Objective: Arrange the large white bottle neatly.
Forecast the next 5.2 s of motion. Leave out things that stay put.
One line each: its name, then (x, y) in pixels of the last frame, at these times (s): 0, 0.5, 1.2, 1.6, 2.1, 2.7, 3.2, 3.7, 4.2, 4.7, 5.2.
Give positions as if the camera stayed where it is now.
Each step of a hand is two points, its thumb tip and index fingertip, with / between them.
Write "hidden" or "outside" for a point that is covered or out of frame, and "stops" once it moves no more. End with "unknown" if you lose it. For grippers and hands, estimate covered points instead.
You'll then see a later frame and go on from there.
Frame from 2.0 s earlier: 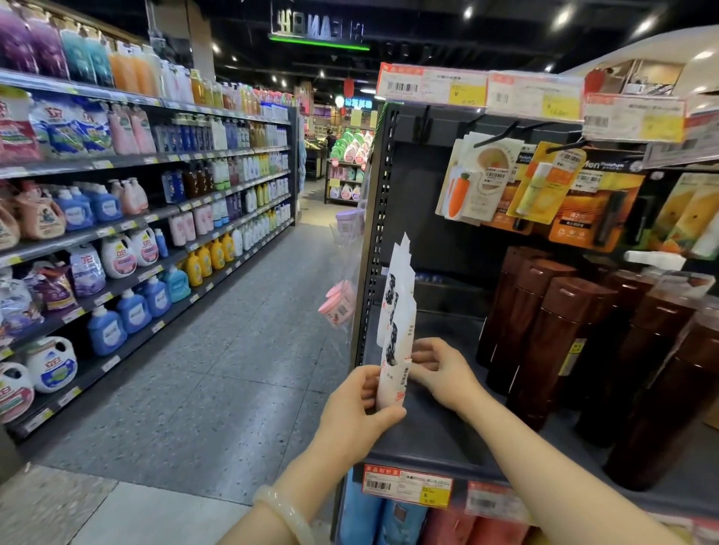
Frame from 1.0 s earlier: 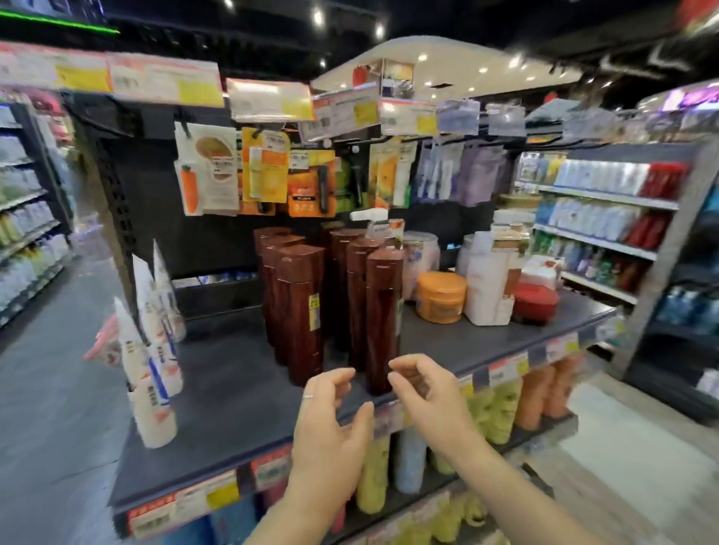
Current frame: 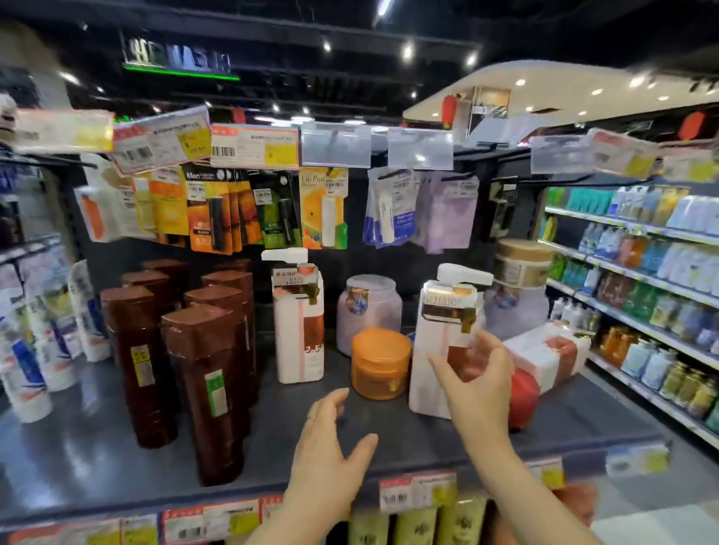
large white pump bottle: (445, 346) (439, 349) (332, 358) (320, 347) (313, 344) (308, 343) stops
large white pump bottle: (546, 354) (546, 354) (546, 354) (546, 354) (546, 354) (546, 354) (546, 354) (546, 354) (548, 350) (539, 358) (578, 288)
left hand: (374, 427)/(348, 378) (423, 415)/(388, 366) (361, 404)/(303, 350) (345, 398)/(287, 345) (343, 398)/(285, 357) (334, 425)/(264, 371) (298, 469)/(270, 403) (414, 427)/(394, 371) (560, 369)/(517, 331) (559, 374)/(523, 343) (616, 334)/(574, 303)
right hand: (431, 354)/(469, 329) (427, 353)/(444, 324) (323, 376)/(334, 329) (297, 388)/(308, 333) (293, 380)/(309, 330) (281, 375)/(302, 331) (304, 408)/(340, 365) (432, 375)/(437, 360) (578, 371)/(578, 376) (561, 362)/(557, 366) (585, 320)/(584, 297)

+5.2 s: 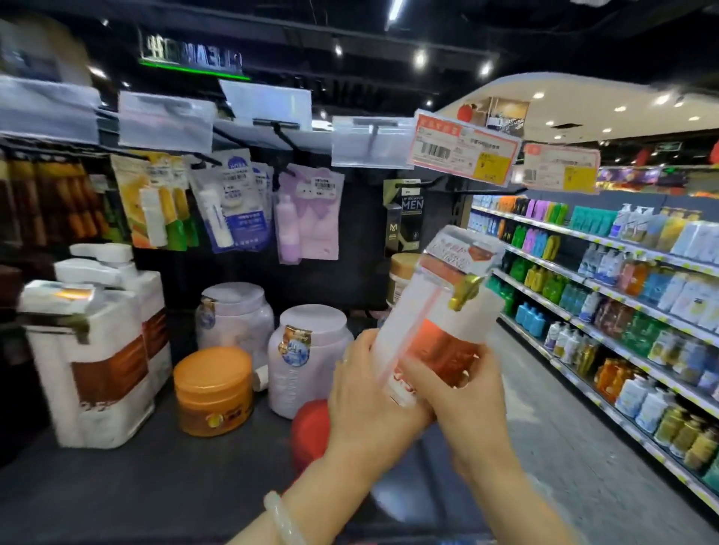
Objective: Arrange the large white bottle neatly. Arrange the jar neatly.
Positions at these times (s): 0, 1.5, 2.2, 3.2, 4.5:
large white pump bottle: (436, 320) (20, 416) stops
red jar: (312, 434) (312, 434) (343, 430) (437, 454) (437, 454)
gold-lidded jar: (404, 278) (404, 278) (404, 278) (404, 278) (358, 442)
left hand: (444, 389)/(406, 341) (112, 509)/outside (319, 442)/(282, 378) (426, 358)/(382, 296) (399, 472)/(331, 394)
right hand: (397, 367)/(441, 332) (100, 451)/(129, 400) (313, 468)/(361, 374) (424, 315)/(455, 286) (368, 397)/(382, 410)

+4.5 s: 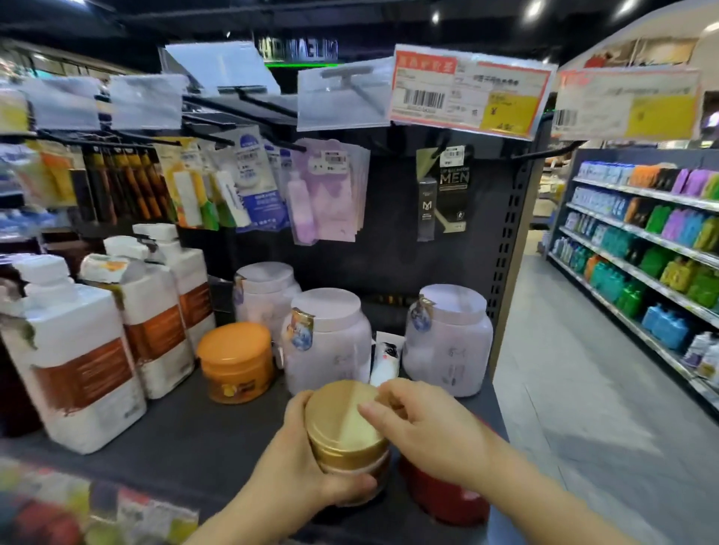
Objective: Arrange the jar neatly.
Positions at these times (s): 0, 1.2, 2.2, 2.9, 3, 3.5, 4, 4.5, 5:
orange jar: (237, 362) (234, 430) (251, 441) stops
large lilac jar: (326, 342) (322, 345) (259, 352) (237, 351) (235, 349) (229, 326) stops
large lilac jar: (447, 339) (447, 339) (447, 339) (447, 339) (447, 339) (447, 339) (446, 340) (449, 337) (328, 295)
left hand: (379, 485)/(330, 384) (269, 422)/(220, 356) (205, 377)/(191, 346) (227, 378)/(198, 329) (224, 373)/(195, 329) (221, 343)/(203, 312) (433, 363)/(401, 302) (446, 358)/(427, 318) (329, 338)/(294, 260)
right hand: (355, 395)/(380, 412) (296, 322)/(346, 272) (214, 333)/(273, 275) (238, 362)/(267, 316) (233, 358)/(264, 313) (276, 345)/(295, 312) (441, 344)/(485, 297) (446, 362)/(464, 319) (327, 340)/(348, 263)

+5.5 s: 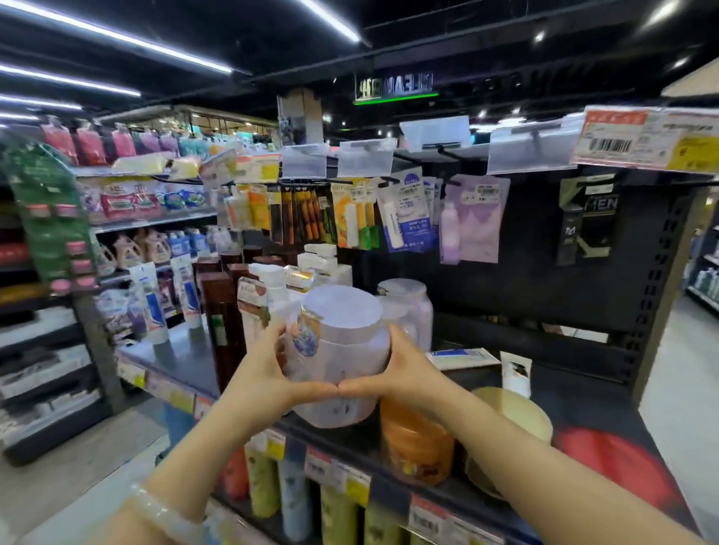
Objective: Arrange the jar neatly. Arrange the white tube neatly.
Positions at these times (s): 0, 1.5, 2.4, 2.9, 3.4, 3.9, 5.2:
large lilac jar: (337, 355) (339, 372) stops
white tube with black hair drawing: (461, 358) (461, 358) (496, 352) (473, 356) (480, 353) (493, 330) (24, 391)
white tube with black hair drawing: (516, 374) (515, 372) (558, 386) (554, 363) (570, 352) (572, 333) (39, 388)
left hand: (341, 392)/(313, 325) (456, 356)/(451, 329) (504, 385)/(494, 368) (461, 374)/(455, 352) (486, 358)/(478, 365) (499, 333)/(505, 350) (26, 411)/(56, 405)
right hand: (336, 384)/(362, 317) (510, 372)/(530, 375) (549, 407)/(571, 409) (550, 400)/(554, 384) (565, 373)/(567, 366) (557, 356)/(561, 357) (86, 421)/(123, 383)

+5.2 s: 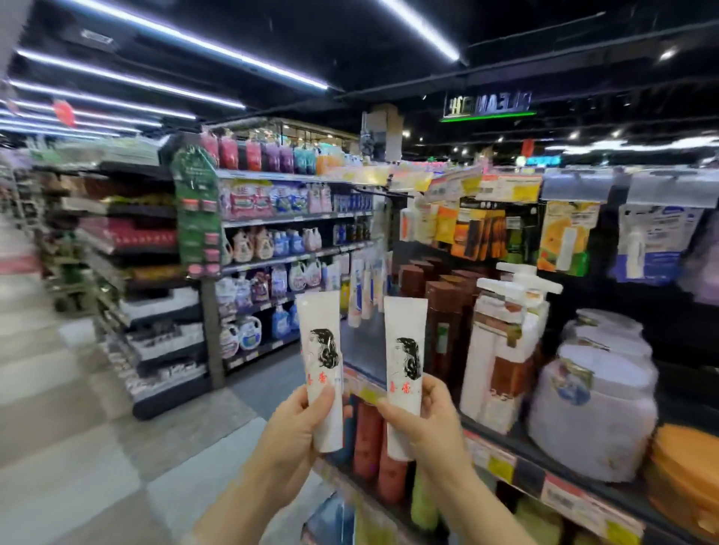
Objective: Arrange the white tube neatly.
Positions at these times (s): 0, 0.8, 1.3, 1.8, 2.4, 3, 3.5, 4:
white tube with black hair drawing: (355, 292) (355, 292) (355, 292) (355, 292) (355, 292) (345, 303) stops
white tube with black hair drawing: (322, 369) (284, 322) (315, 314) (350, 305) (354, 319) stops
white tube with black hair drawing: (404, 374) (363, 300) (370, 303) (363, 277) stops
left hand: (335, 388)/(348, 387) (286, 339)/(291, 334) (303, 328)/(323, 328) (344, 320)/(351, 310) (323, 333)/(316, 325) (334, 325)/(334, 314) stops
right hand: (375, 406)/(399, 377) (341, 316)/(364, 303) (351, 326)/(368, 317) (357, 329)/(347, 320) (336, 341)/(348, 328) (339, 342)/(353, 331) stops

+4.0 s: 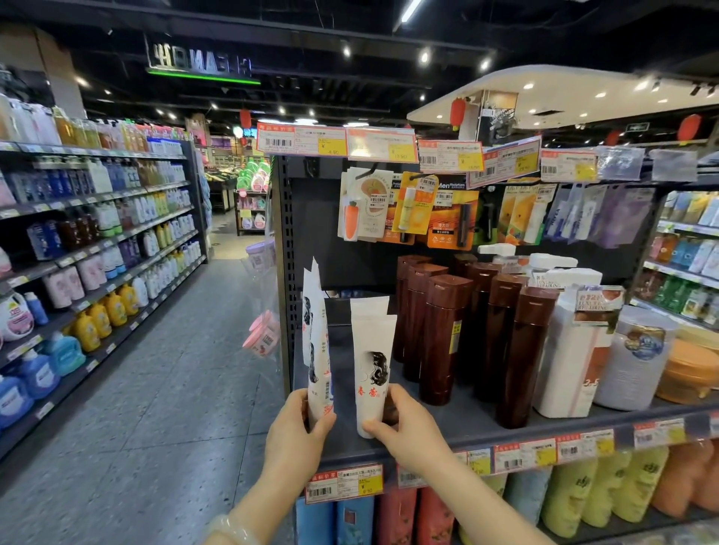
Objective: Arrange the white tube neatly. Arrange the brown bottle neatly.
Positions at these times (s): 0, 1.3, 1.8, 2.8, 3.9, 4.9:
brown bottle with green sticker: (525, 357) (525, 357) (525, 357) (514, 350) (518, 352) (503, 353)
left hand: (334, 409)/(322, 388) (345, 411)/(320, 394) (424, 445)/(399, 405) (460, 378)/(428, 366) (462, 402)/(438, 381) (464, 403)/(433, 378)
right hand: (362, 420)/(368, 392) (360, 420)/(367, 391) (503, 383)/(524, 367) (496, 388)/(526, 364) (455, 384)/(446, 372) (485, 385)/(513, 361)

